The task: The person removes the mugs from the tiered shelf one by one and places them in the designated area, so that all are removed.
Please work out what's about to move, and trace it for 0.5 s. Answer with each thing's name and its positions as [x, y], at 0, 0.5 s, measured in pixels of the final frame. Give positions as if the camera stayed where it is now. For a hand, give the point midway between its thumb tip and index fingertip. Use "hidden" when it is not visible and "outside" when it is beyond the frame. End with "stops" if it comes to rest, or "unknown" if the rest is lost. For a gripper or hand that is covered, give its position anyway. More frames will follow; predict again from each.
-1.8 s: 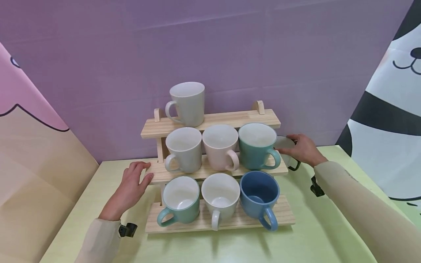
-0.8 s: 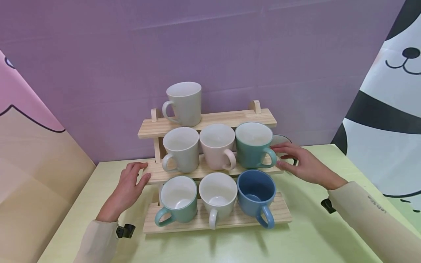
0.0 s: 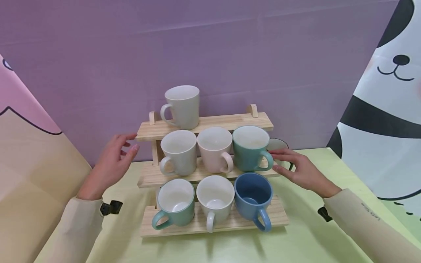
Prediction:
left hand: [150, 141] [184, 99]

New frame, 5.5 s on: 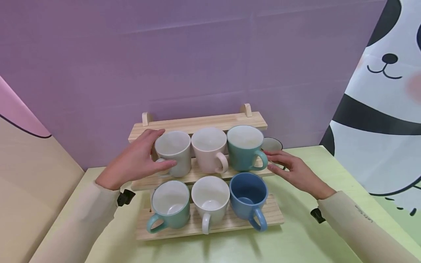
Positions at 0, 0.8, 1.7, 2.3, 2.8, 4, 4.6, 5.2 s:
light grey mug: [174, 153] [158, 153] [96, 180] [121, 190] [125, 189] [123, 184] stops
left hand: [180, 145] [168, 142] [109, 172] [132, 183] [136, 181] [132, 173] [153, 155] [204, 138]

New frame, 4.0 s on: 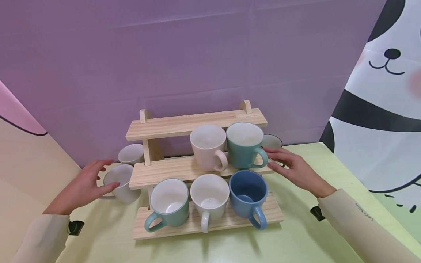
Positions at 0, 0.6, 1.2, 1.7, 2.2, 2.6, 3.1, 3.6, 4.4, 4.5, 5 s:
pale pink mug: [209, 147] [209, 147] [209, 147] [211, 147] [185, 135] [128, 155] [93, 195] [104, 221] [107, 223] [108, 222] [109, 213]
left hand: [130, 171] [152, 154] [203, 136] [220, 139] [197, 127] [142, 144] [108, 186] [117, 214] [121, 215] [119, 214] [110, 206]

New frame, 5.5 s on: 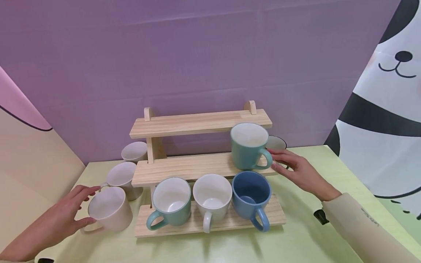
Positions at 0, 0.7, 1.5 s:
left hand: [111, 202] [140, 183] [149, 184]
right hand: [275, 161] [275, 161] [277, 148]

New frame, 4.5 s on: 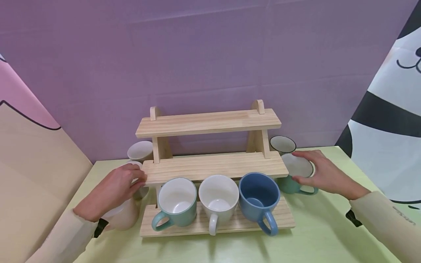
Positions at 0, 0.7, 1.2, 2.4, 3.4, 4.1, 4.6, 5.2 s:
dark blue mug: [259, 197] [259, 197] [259, 196] [302, 205] [321, 209] [313, 204] [310, 198] [309, 193]
right hand: [297, 165] [295, 169] [261, 190] [301, 199] [318, 202] [312, 195] [315, 191] [277, 190]

